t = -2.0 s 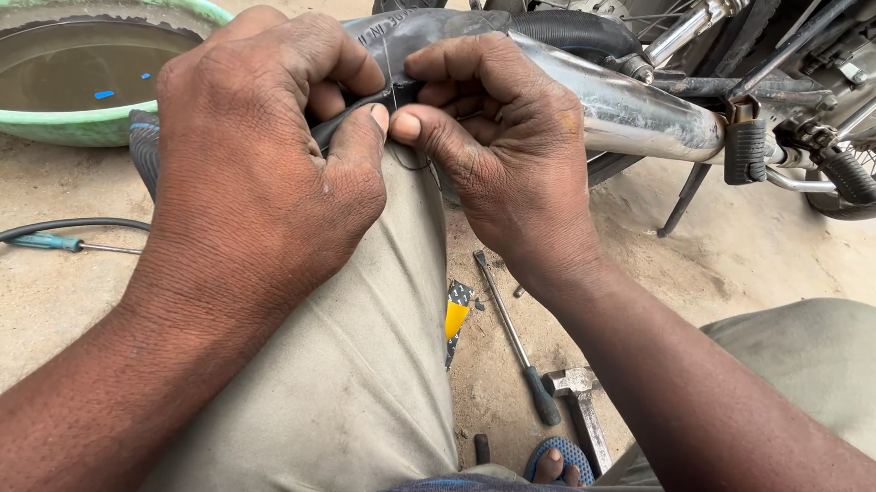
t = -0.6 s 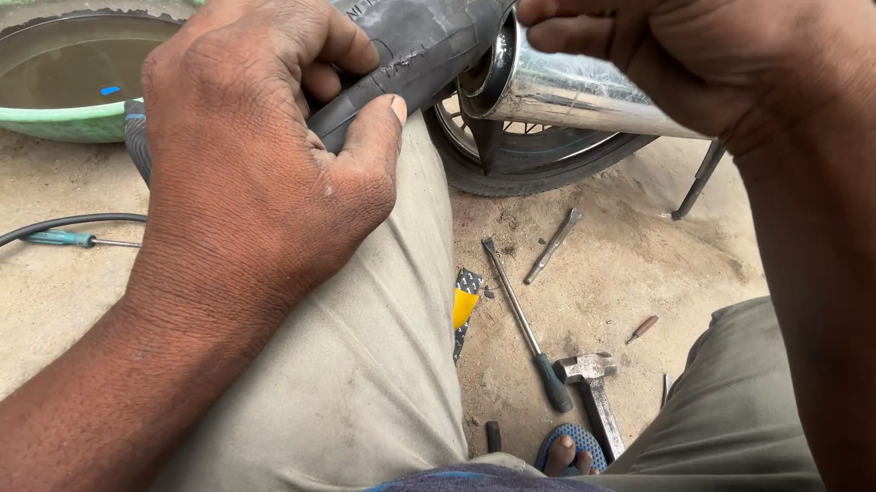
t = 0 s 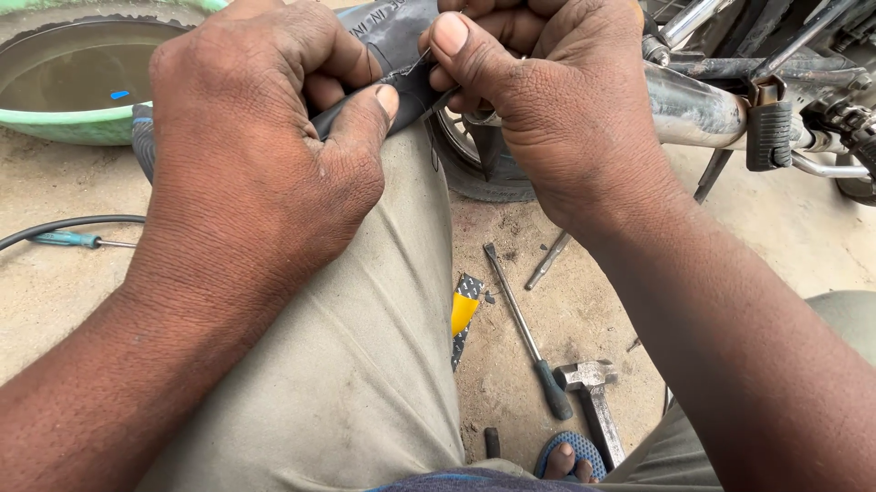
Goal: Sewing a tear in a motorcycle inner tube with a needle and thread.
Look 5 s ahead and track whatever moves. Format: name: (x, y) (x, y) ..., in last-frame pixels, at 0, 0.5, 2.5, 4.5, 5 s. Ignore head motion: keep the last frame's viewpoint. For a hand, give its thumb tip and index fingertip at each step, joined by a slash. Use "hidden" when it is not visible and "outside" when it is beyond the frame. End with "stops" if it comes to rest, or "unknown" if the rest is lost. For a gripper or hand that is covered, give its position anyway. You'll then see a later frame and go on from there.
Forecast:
black rubber inner tube: (397, 57) (391, 53) (413, 59) (408, 53) (432, 42)
sewing needle with black thread: (422, 59) (405, 66) (399, 76) (394, 71) hidden
left hand: (376, 95)/(365, 93) (376, 97)/(360, 98) (369, 93)/(358, 103) (365, 91)/(370, 40) (374, 83)/(378, 45)

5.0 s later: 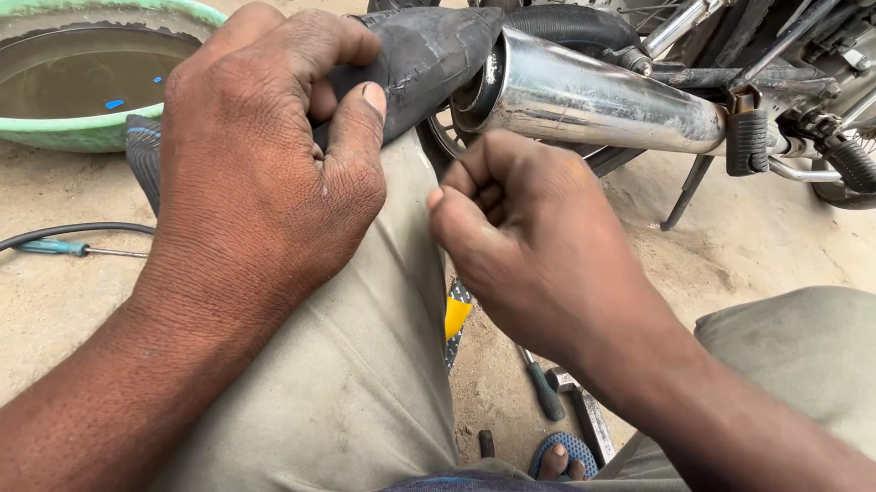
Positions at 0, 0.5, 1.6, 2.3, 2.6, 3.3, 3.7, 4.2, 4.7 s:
black rubber inner tube: (418, 61) (411, 66) (399, 65) (389, 60) (396, 61) (400, 65) (397, 64) (400, 60) (398, 56)
sewing needle with black thread: hidden hidden (399, 98) (384, 87) (391, 102) (394, 106) (390, 109) (393, 100) (389, 90)
left hand: (363, 101)/(365, 64) (357, 103)/(353, 81) (353, 111)/(354, 100) (351, 110)/(353, 97) (347, 111)/(355, 91) (338, 112)/(357, 93) (342, 111)/(346, 88) (344, 107)/(352, 93) (353, 110)/(358, 92)

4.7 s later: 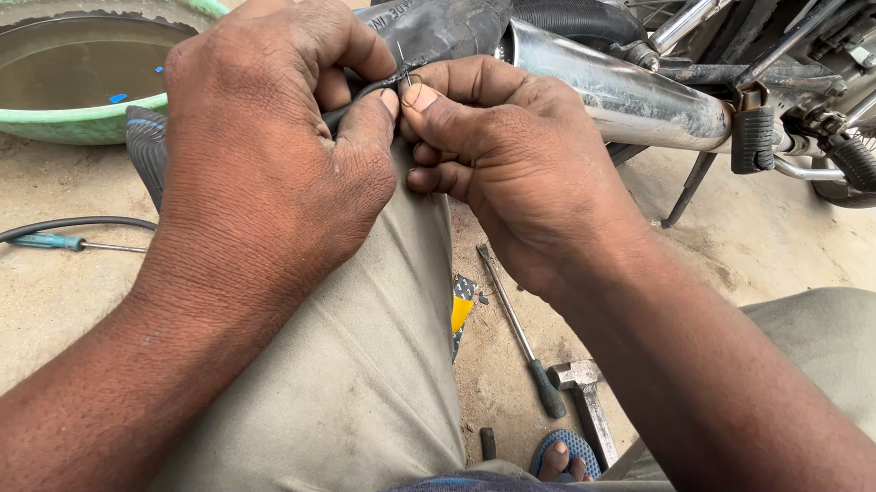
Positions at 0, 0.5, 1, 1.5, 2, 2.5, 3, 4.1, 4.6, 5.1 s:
black rubber inner tube: (418, 41) (416, 52) (415, 53) (428, 46) (417, 53) (410, 54) (406, 54) (411, 48) (434, 57) (428, 43)
sewing needle with black thread: (407, 75) (402, 55) (421, 55) (439, 56) (456, 56) (427, 46) (420, 47) (404, 56) hidden hidden
left hand: (369, 96)/(375, 77) (374, 106)/(369, 87) (375, 107)/(355, 79) (396, 107)/(375, 72) (380, 81)/(377, 81) (379, 80)/(376, 86) (378, 79)/(370, 85) (381, 83)/(378, 98) (383, 78)/(379, 97) (374, 77)/(363, 79)
right hand: (411, 90)/(400, 100) (429, 130)/(455, 112) unknown

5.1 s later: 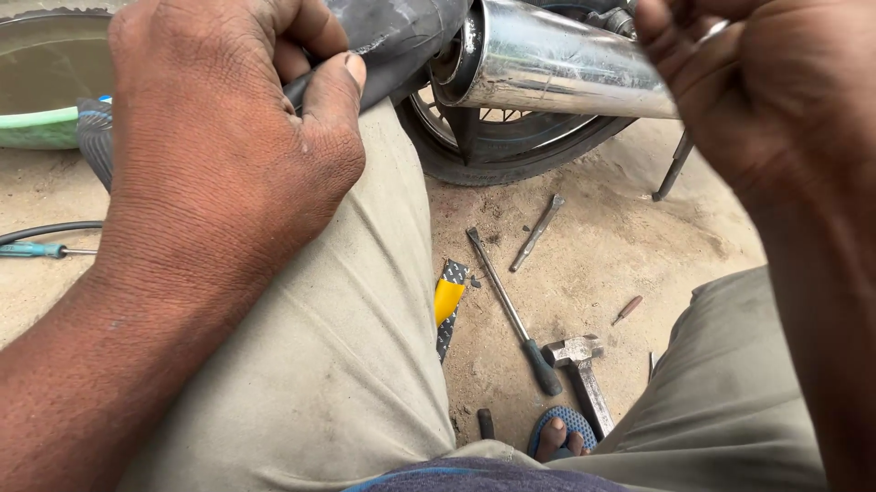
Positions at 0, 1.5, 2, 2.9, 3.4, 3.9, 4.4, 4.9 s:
black rubber inner tube: (391, 34) (371, 36) (370, 32) (326, 57) (381, 33) (381, 60) (373, 60) (367, 62)
sewing needle with black thread: hidden (367, 76) (364, 70) hidden hidden hidden (386, 45) (384, 57)
left hand: (340, 71)/(329, 73) (330, 92)/(325, 80) (321, 87)/(329, 75) (341, 97)/(298, 28) (351, 96)/(333, 63) (343, 87)/(337, 86) (342, 81)/(331, 95) (344, 83)/(334, 95)
right hand: outside (378, 98)/(386, 114) (377, 94)/(363, 93) (351, 12)/(357, 34) unknown

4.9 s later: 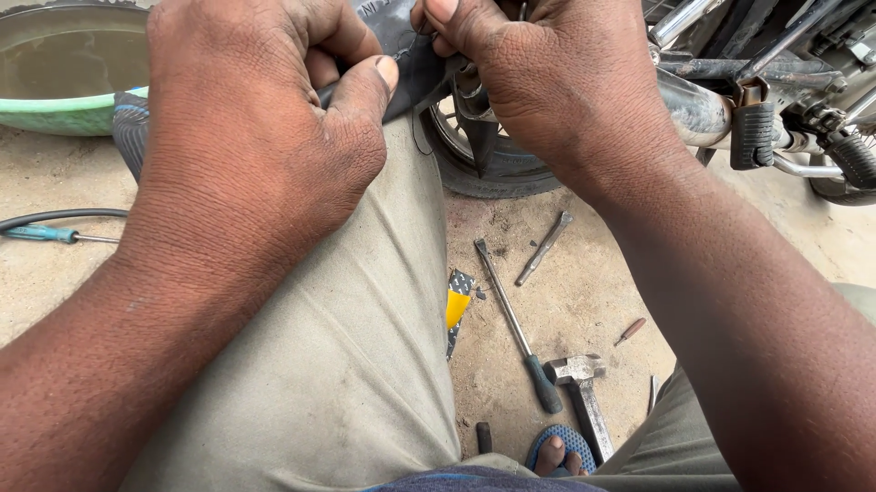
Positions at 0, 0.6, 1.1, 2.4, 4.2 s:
black rubber inner tube: (401, 48) (393, 47) (397, 46) (401, 61) (422, 53)
sewing needle with black thread: (416, 45) (410, 37) (414, 45) (403, 66) (413, 61)
left hand: (376, 67)/(366, 79) (370, 75)/(363, 79) (372, 74)/(361, 86) (376, 78)/(365, 85) (382, 73)/(383, 18)
right hand: outside/(436, 16) (418, 1)/(417, 26) outside/(430, 35) (406, 28)/(419, 46) outside

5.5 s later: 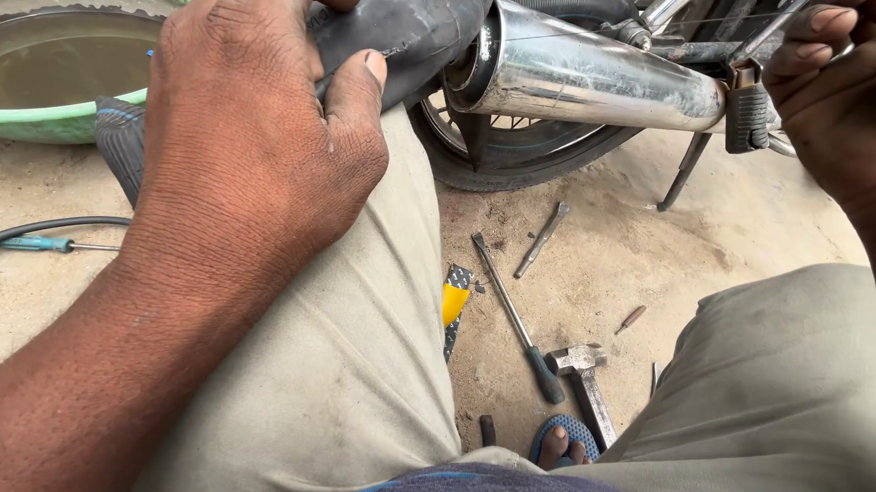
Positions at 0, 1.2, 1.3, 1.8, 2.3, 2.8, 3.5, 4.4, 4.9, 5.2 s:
black rubber inner tube: (408, 36) (402, 40) (401, 40) (404, 34) (407, 35) (410, 35) (409, 24) (388, 54) (404, 41) (397, 38)
sewing needle with black thread: hidden (412, 73) (409, 76) (403, 69) (399, 72) (397, 69) (396, 57) hidden hidden hidden
left hand: (352, 72)/(329, 20) (368, 84)/(350, 86) (370, 83)/(352, 82) (360, 86)/(357, 75) (363, 76)/(359, 64) (362, 76)/(363, 66) (366, 73)/(363, 59) (370, 86)/(358, 73) (368, 86)/(354, 63) (356, 66)/(352, 73)
right hand: (854, 16)/(856, 36) (433, 92)/(427, 105) (434, 89)/(435, 102) (419, 86)/(418, 98) (401, 95)/(397, 101) (394, 94)/(375, 104) (401, 93)/(397, 73) (430, 40)/(439, 48) unknown

